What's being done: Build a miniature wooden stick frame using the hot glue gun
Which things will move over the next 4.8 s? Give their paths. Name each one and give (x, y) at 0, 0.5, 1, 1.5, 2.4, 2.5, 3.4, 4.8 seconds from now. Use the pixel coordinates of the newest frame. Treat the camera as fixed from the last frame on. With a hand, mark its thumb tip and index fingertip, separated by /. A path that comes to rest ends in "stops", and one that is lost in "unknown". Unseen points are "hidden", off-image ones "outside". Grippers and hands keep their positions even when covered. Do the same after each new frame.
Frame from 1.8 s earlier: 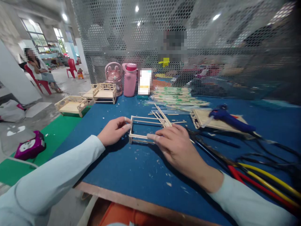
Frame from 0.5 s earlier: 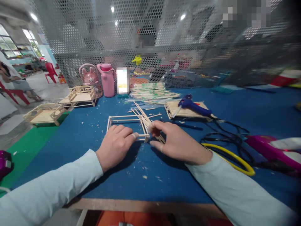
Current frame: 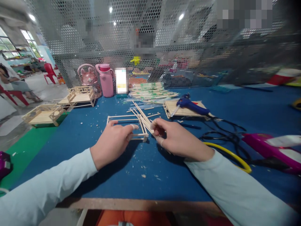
left hand: (130, 134)/(137, 130) (129, 133)/(137, 127) (103, 112)/(105, 109) (111, 125)/(110, 122) (112, 129)/(109, 122) (112, 129)/(109, 122) (126, 136)/(125, 132) (129, 135)/(130, 133)
right hand: (157, 136)/(153, 134) (146, 139)/(149, 143) (147, 136)/(145, 129) (135, 139)/(122, 134) (151, 137)/(149, 136) (150, 137)/(149, 137) (148, 135)/(147, 138) (149, 130)/(145, 131)

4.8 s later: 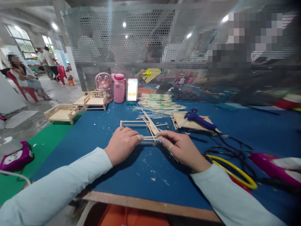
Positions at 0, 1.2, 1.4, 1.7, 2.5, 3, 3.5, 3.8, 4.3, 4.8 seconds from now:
thin wooden stick: hidden hidden hidden hidden hidden (167, 121) (141, 124) (143, 126) (145, 135) (144, 136)
left hand: (141, 141)/(142, 140) (138, 139)/(140, 142) (140, 141)/(141, 142) (132, 132)/(132, 128) (122, 121)/(120, 116) (122, 121)/(120, 119) (126, 121)/(126, 124) (123, 123)/(123, 129) (117, 124)/(119, 126) (121, 131)/(122, 125)
right hand: (161, 138)/(156, 139) (158, 130)/(159, 130) (172, 120)/(165, 128) (174, 123)/(177, 134) (166, 144)/(170, 146) (174, 130)/(174, 136) (161, 127)/(164, 135) (162, 130)/(159, 132) (165, 136)/(164, 138) (163, 137)/(163, 139)

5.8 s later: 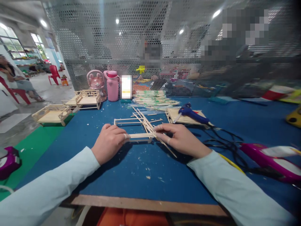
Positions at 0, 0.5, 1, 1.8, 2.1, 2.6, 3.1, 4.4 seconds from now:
thin wooden stick: (140, 134) (136, 134) (135, 134) (148, 132) (139, 122) (138, 120) (139, 127) (122, 133)
left hand: (130, 138)/(128, 138) (115, 122)/(113, 127) (117, 139)/(111, 138) (150, 138)/(148, 131) (131, 123)/(133, 117) (114, 115)/(119, 114) (144, 131)/(142, 131) (140, 132)/(141, 134)
right hand: (157, 134)/(154, 135) (154, 132)/(150, 134) (154, 133)/(150, 135) (154, 130)/(149, 131) (156, 128)/(151, 129) (160, 123)/(156, 124) (149, 132)/(142, 130) (188, 139)/(184, 143)

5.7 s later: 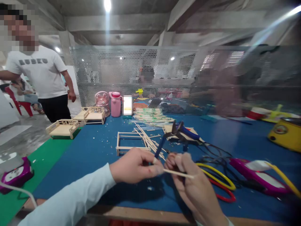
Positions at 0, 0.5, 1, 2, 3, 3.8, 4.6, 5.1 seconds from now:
thin wooden stick: (172, 172) (177, 165) (148, 135) (149, 139) (151, 147) (138, 137) (124, 140) (127, 144)
blue-handled cutting pliers: (173, 138) (185, 143) (162, 155) (155, 154) (163, 160) (182, 155) (186, 159) (179, 159)
left hand: (162, 168)/(162, 177) (162, 161)/(162, 174) (143, 138)/(144, 148) (143, 141)/(143, 152) (148, 147)/(142, 159) (136, 141)/(141, 136) (135, 143)/(139, 142) (138, 149)/(143, 147)
right hand: (179, 151)/(176, 162) (179, 168)/(165, 139) (174, 178)/(157, 147) (164, 168)/(155, 149) (163, 174)/(153, 158) (180, 157)/(187, 152) (184, 151)/(189, 144) (178, 147)/(171, 141)

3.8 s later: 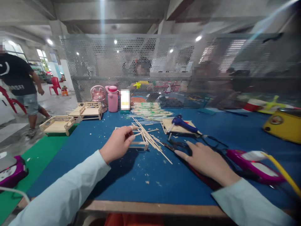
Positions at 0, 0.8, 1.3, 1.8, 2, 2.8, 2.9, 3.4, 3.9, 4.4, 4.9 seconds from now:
thin wooden stick: (136, 131) (122, 134) (125, 139) (134, 134) (131, 137) (131, 141) stops
left hand: (134, 135)/(139, 130) (132, 138)/(136, 137) (136, 143)/(141, 141) (111, 122)/(111, 121) (116, 133)/(115, 131) (118, 137)/(116, 129) (118, 138)/(115, 129) (118, 137)/(115, 129) (119, 137)/(116, 130) (118, 136)/(114, 127) (120, 139)/(116, 130)
right hand: (177, 150)/(185, 145) (181, 144)/(187, 137) (176, 140)/(169, 134) (151, 137)/(147, 138) (148, 138)/(145, 140) (146, 139)/(144, 143) (146, 139)/(144, 144) (151, 143)/(147, 141) (148, 144)/(149, 142) stops

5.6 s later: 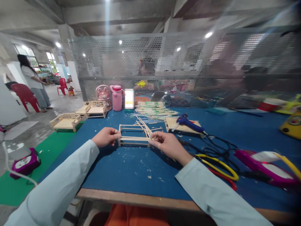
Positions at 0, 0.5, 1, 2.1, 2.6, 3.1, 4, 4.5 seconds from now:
thin wooden stick: (135, 137) (135, 138) (134, 138) (134, 138) (142, 139) (134, 119) (117, 121) (117, 124)
blue hot glue gun: (189, 124) (189, 124) (189, 124) (189, 124) (189, 124) (188, 122) (194, 120) (190, 123)
left hand: (123, 137)/(120, 139) (124, 139)/(119, 140) (124, 139)/(120, 139) (119, 120)/(117, 125) (136, 138)/(138, 141) (131, 123)/(132, 123) (119, 124)/(120, 129) (121, 127)/(120, 131)
right hand: (149, 141)/(151, 141) (149, 141)/(151, 141) (151, 142)/(149, 140) (150, 141)/(149, 142) (150, 142)/(149, 142) (186, 122)/(188, 122) (190, 116)/(194, 120) (186, 127)/(196, 138)

